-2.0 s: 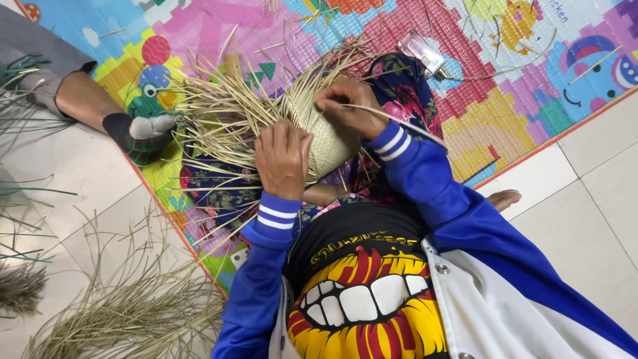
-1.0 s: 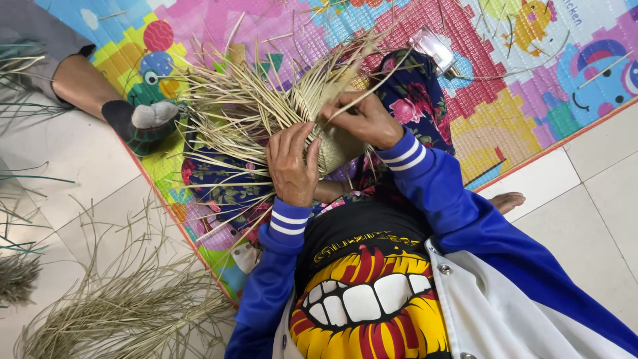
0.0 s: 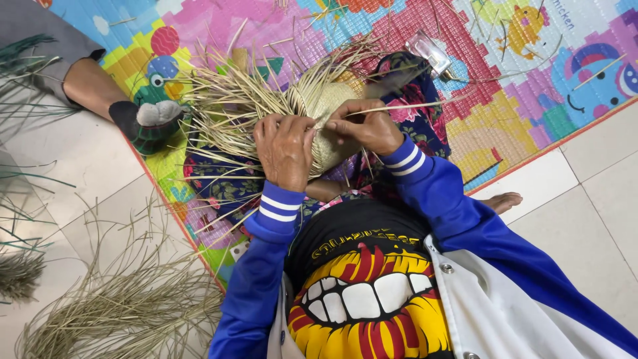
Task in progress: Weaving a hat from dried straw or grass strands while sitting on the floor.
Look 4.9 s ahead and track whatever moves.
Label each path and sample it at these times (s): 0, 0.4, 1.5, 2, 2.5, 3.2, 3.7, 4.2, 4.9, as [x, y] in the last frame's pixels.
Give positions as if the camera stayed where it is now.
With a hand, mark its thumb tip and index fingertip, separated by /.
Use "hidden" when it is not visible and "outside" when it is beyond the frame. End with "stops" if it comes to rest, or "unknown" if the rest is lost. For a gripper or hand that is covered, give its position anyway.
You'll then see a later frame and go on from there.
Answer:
right hand: [327, 128]/[330, 125] [327, 116]/[329, 112] [322, 125]/[327, 119] [322, 128]/[324, 121] [329, 120]/[326, 114] [332, 80]/[334, 75] [321, 129]/[322, 123] [312, 123]/[314, 117] [294, 109]/[290, 104]

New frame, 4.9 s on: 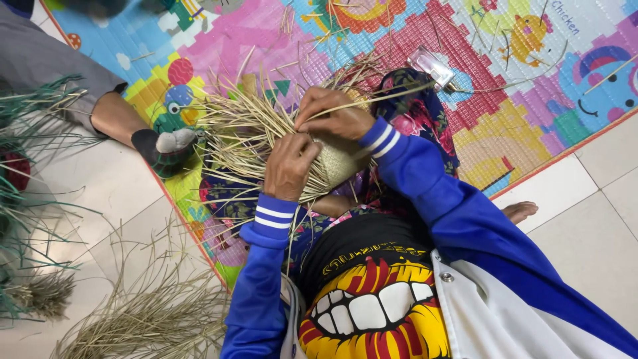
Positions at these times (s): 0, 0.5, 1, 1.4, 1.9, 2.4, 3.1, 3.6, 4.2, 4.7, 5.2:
left hand: [314, 146]/[314, 150] [319, 142]/[308, 143] [318, 147]/[313, 144] [317, 144]/[314, 142] [317, 144]/[314, 139] [317, 146]/[314, 145] [321, 138]/[309, 131] [315, 139]/[307, 143] [314, 142]/[312, 144] [312, 135]/[308, 133] [311, 135]/[311, 139]
right hand: [301, 128]/[298, 123] [338, 98]/[343, 94] [333, 124]/[327, 124] [332, 137]/[325, 138] [319, 133]/[318, 127] [328, 134]/[322, 133] [309, 97]/[310, 87] [324, 120]/[320, 117] [320, 136]/[315, 128] [319, 126]/[324, 122] [298, 117]/[293, 111]

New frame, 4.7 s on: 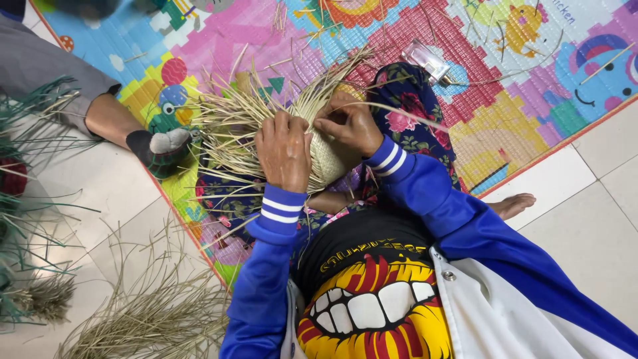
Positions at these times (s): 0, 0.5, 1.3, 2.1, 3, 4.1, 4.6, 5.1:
right hand: [315, 126]/[321, 122] [294, 118]/[290, 111] [323, 108]/[318, 105] [318, 109]/[308, 73] [314, 123]/[323, 120] [302, 124]/[300, 120] [323, 94]/[330, 91] [313, 126]/[311, 122]

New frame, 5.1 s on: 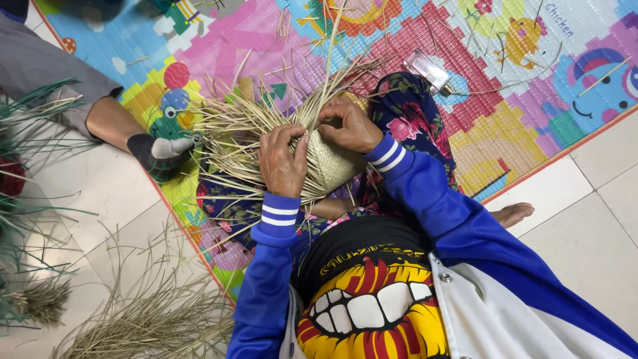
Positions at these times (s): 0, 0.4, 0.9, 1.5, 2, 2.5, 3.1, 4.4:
left hand: [308, 137]/[304, 133] [302, 136]/[301, 134] [311, 126]/[300, 105] [170, 117]/[136, 112] [313, 137]/[312, 119] [313, 135]/[309, 127] stops
right hand: [316, 131]/[314, 127] [311, 132]/[320, 129] [312, 132]/[322, 133] [316, 131]/[316, 128] [311, 131]/[312, 127] [315, 128]/[317, 126] [317, 115]/[316, 108] [331, 118]/[324, 116]

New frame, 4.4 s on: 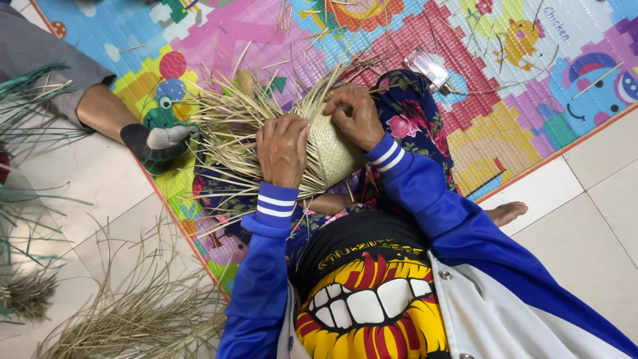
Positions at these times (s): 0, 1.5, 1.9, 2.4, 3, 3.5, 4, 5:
left hand: [309, 127]/[306, 124] [308, 123]/[306, 121] [309, 126]/[306, 125] [309, 122]/[302, 117] [309, 122]/[303, 123] [303, 123]/[299, 123] [172, 130]/[159, 149] [303, 123]/[299, 123]
right hand: [330, 112]/[323, 110] [314, 117]/[319, 114] [319, 114]/[317, 109] [295, 106]/[301, 95] [318, 120]/[313, 116] [314, 124]/[320, 121] [308, 121]/[316, 119] [309, 116]/[313, 115]

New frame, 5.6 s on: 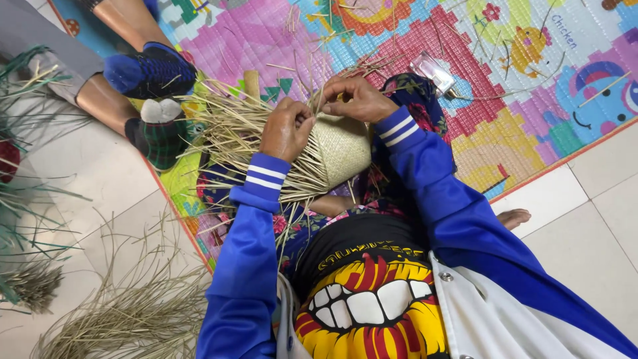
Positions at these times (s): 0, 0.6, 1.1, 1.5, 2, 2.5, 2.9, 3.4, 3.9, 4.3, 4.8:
left hand: [314, 123]/[308, 120] [317, 118]/[315, 122] [313, 120]/[307, 112] [311, 117]/[308, 110] [302, 119]/[299, 113] [309, 118]/[295, 126] [309, 113]/[305, 119] [326, 159]/[315, 133] [334, 196]/[306, 150] [244, 176]/[254, 161] [166, 191]/[151, 176]
right hand: [321, 112]/[317, 106] [288, 105]/[290, 111] [317, 105]/[319, 101] [315, 124]/[320, 121] [308, 124]/[314, 120] [350, 105]/[357, 97] [355, 120]/[349, 106] [357, 123]/[356, 118] [363, 126]/[364, 121] [359, 125]/[360, 119] [363, 128]/[358, 109]

